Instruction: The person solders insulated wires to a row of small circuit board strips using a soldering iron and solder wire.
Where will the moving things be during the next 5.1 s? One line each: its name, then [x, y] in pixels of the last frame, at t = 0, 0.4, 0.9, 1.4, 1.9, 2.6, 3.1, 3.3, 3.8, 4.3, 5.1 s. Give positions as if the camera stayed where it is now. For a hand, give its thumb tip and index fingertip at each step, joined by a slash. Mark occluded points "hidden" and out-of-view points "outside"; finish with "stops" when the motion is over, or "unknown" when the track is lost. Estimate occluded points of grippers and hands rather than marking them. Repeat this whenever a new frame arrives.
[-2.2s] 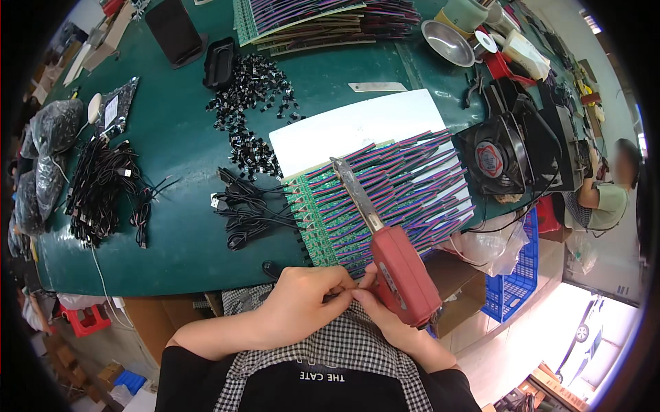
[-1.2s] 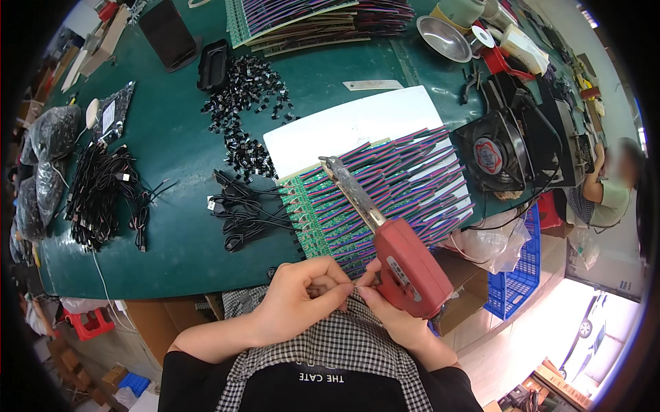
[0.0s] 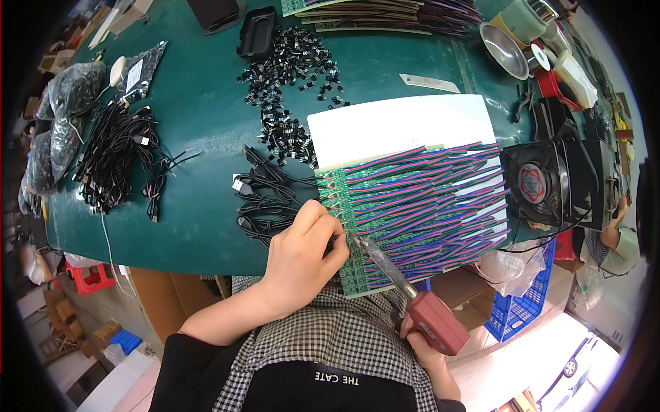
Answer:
red soldering gun: [422, 304] [426, 305] [433, 305] [431, 309] [423, 309] [455, 303] [458, 298] [461, 298] [471, 303] [435, 263] [433, 253]
bundled black USB cable: [157, 167] [157, 167] [157, 167] [157, 167] [157, 167] [157, 167] [159, 164] [160, 162] [164, 157] [331, 299] [266, 262]
left hand: [339, 240]/[333, 236] [338, 241]/[333, 237] [332, 237]/[332, 232] [337, 244]/[341, 235] [338, 246]/[340, 238] [343, 246]/[341, 241] [185, 150]/[182, 147] [174, 135]/[175, 126] [166, 137]/[164, 134] [358, 303]/[361, 295] [352, 290]/[352, 283]
right hand: [396, 334]/[409, 305] [397, 335]/[410, 306] [407, 337]/[420, 299] [409, 342]/[415, 304] [397, 340]/[411, 312] [438, 337]/[441, 303] [443, 333]/[444, 298] [444, 333]/[447, 298] [450, 339]/[457, 300] [374, 309]/[396, 276] [381, 302]/[401, 271]

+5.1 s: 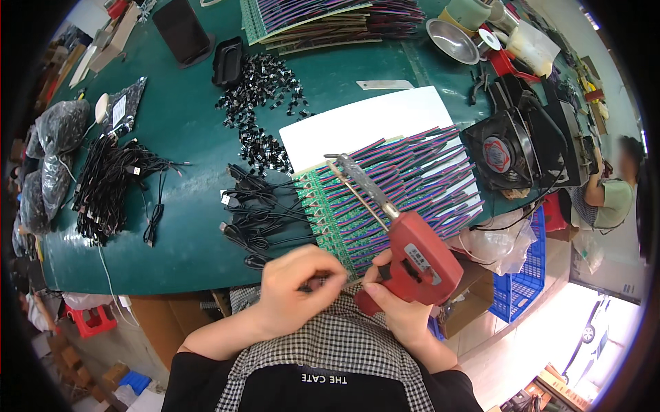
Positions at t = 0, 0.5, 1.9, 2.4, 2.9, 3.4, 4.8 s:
red soldering gun: [409, 233] [422, 296] [416, 303] [424, 298] [420, 303] [418, 302] [439, 285]
bundled black USB cable: [258, 262] [247, 254] [246, 254] [244, 252] [244, 247] [236, 246] [236, 245]
left hand: [341, 278]/[339, 271] [324, 242]/[322, 237] [321, 243]/[320, 236] [323, 246]/[324, 240] [323, 247]/[325, 241] [324, 248]/[323, 242] [183, 174]/[181, 161]
right hand: [370, 286]/[383, 254] [399, 330]/[403, 302] [393, 332]/[400, 306] [406, 332]/[408, 301] [403, 337]/[405, 303] [399, 339]/[403, 304] [428, 319]/[424, 290]

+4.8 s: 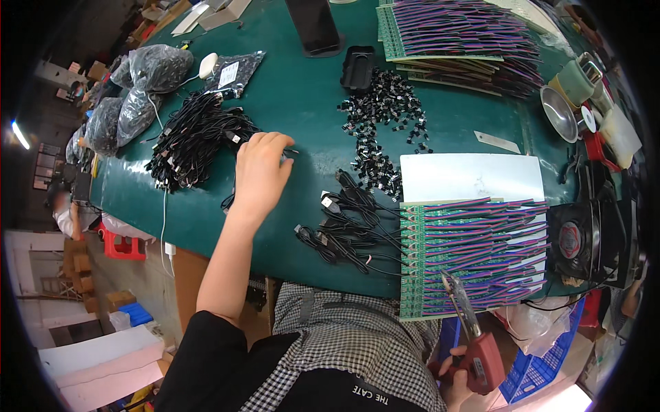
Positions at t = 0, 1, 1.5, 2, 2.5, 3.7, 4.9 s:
red soldering gun: [481, 345] [477, 313] [485, 302] [463, 349] [451, 355] [454, 359] [488, 352]
bundled black USB cable: [254, 134] [402, 323] [406, 324] hidden hidden hidden [335, 290]
left hand: [289, 159]/[292, 146] [417, 332]/[424, 325] [421, 330]/[422, 325] [399, 282]/[402, 279] [398, 282]/[401, 278] [404, 289]/[406, 283] [337, 228]/[347, 217]
right hand: [460, 372]/[465, 345] [430, 341]/[448, 320] [432, 334]/[451, 313] [428, 369]/[441, 351] [424, 380]/[445, 350] [424, 383]/[440, 359] [467, 377]/[470, 349]

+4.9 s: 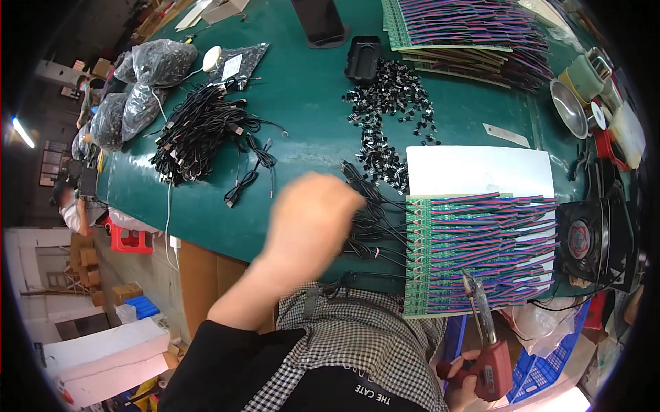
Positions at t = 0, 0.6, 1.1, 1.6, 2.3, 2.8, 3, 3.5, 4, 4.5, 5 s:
red soldering gun: [493, 351] [498, 344] [485, 302] [479, 345] [452, 356] [460, 359] [464, 359] [469, 360] [459, 360] [452, 360] [479, 362]
bundled black USB cable: [263, 156] [323, 233] [410, 318] [346, 266] [349, 262] [348, 263] [348, 263] [348, 262] hidden hidden hidden
left hand: [333, 220]/[343, 209] [349, 236]/[358, 228] [427, 331]/[425, 327] [404, 285]/[405, 279] stops
right hand: [470, 377]/[474, 348] [458, 367]/[473, 342] [431, 331]/[452, 310] [441, 367]/[458, 343] [429, 384]/[449, 349] [429, 383]/[447, 353] [434, 385]/[446, 356] [449, 391]/[452, 356] [436, 390]/[452, 353] [425, 388]/[448, 354] [456, 393]/[462, 358]

